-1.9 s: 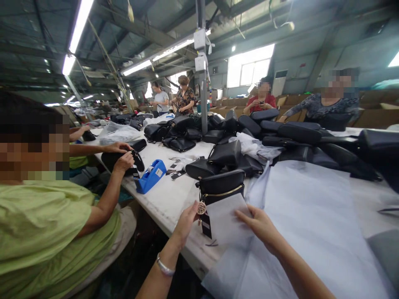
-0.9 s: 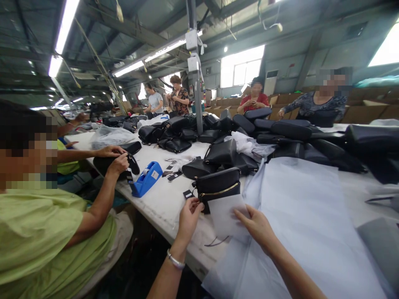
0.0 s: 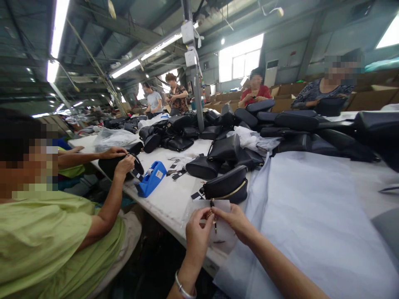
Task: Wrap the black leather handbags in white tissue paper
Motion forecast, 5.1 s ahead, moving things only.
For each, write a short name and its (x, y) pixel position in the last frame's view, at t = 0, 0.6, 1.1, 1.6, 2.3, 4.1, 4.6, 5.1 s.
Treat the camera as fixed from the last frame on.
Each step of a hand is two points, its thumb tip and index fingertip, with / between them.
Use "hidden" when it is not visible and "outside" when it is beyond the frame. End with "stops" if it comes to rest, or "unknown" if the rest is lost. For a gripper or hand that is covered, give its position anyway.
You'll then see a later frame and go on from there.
left hand: (212, 215)/(212, 211) (217, 218)/(216, 213) (216, 218)/(214, 216) (212, 220)/(211, 212) (207, 226)/(208, 206) unknown
right hand: (212, 208)/(212, 211) (215, 211)/(216, 212) (221, 213)/(214, 215) (214, 211)/(214, 214) (212, 208)/(216, 218) outside outside outside

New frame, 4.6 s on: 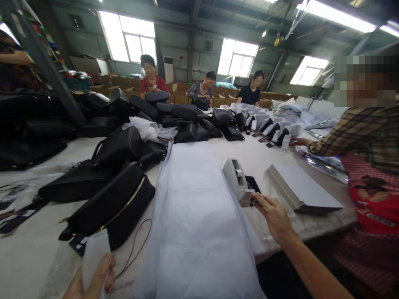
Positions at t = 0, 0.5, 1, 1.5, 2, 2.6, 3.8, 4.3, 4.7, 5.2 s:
small white tissue paper piece: hidden hidden (97, 257) (96, 261) (98, 260) (103, 260) (108, 262) stops
strip of clear tape: (251, 193) (252, 204) (91, 271) (106, 244) (107, 239) hidden hidden hidden hidden hidden
strip of clear tape: hidden hidden hidden hidden hidden hidden hidden hidden (249, 186) (251, 206)
right hand: (258, 195)/(254, 195) (251, 203)/(251, 202) (93, 268)/(97, 272) (104, 244)/(108, 249) (111, 242)/(99, 247) (85, 248)/(101, 256) (112, 297)/outside (250, 182)/(250, 185) (252, 187)/(252, 186) (252, 204)/(252, 205)

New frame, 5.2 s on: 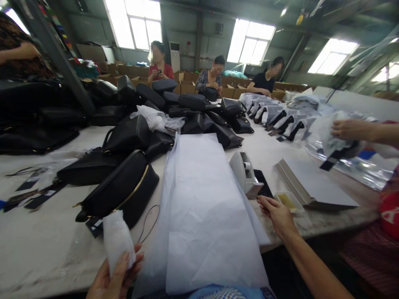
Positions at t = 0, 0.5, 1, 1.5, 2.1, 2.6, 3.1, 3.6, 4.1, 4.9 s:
black leather handbag with gold zipper: (122, 190) (122, 190) (122, 190) (122, 190) (122, 190) (122, 190) (137, 194) (185, 169) (207, 189) (208, 183)
small white tissue paper piece: (118, 240) (121, 238) (116, 243) (112, 247) (116, 244) (112, 244) (123, 234) (134, 209) (148, 207) (164, 206)
strip of clear tape: (257, 198) (153, 239) (120, 252) (125, 246) hidden hidden hidden hidden hidden hidden
left hand: (130, 252)/(129, 247) (127, 250)/(132, 245) (118, 257)/(126, 252) (114, 262)/(127, 254) (118, 258)/(134, 246) (78, 266)/(62, 254) (122, 237)/(114, 213) (137, 209)/(146, 180) (180, 200)/(184, 183) (199, 205)/(204, 187)
right hand: (259, 196)/(259, 197) (154, 238)/(155, 243) (120, 251)/(128, 258) (129, 249)/(123, 260) (104, 261)/(111, 241) (144, 181)/(135, 169) (153, 177)/(137, 173) (216, 172)/(201, 164) (224, 205)/(211, 200) (284, 202)/(289, 199)

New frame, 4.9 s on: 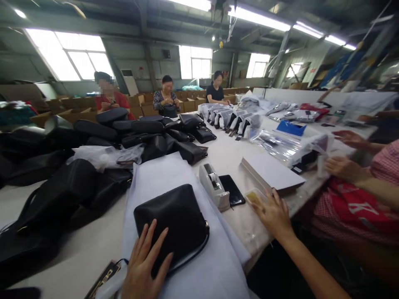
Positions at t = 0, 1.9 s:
large white tissue paper sheet: (178, 270) (157, 176)
left hand: (166, 252)/(165, 228) (141, 235)/(139, 217)
right hand: (253, 203)/(256, 197) (169, 156)/(169, 155)

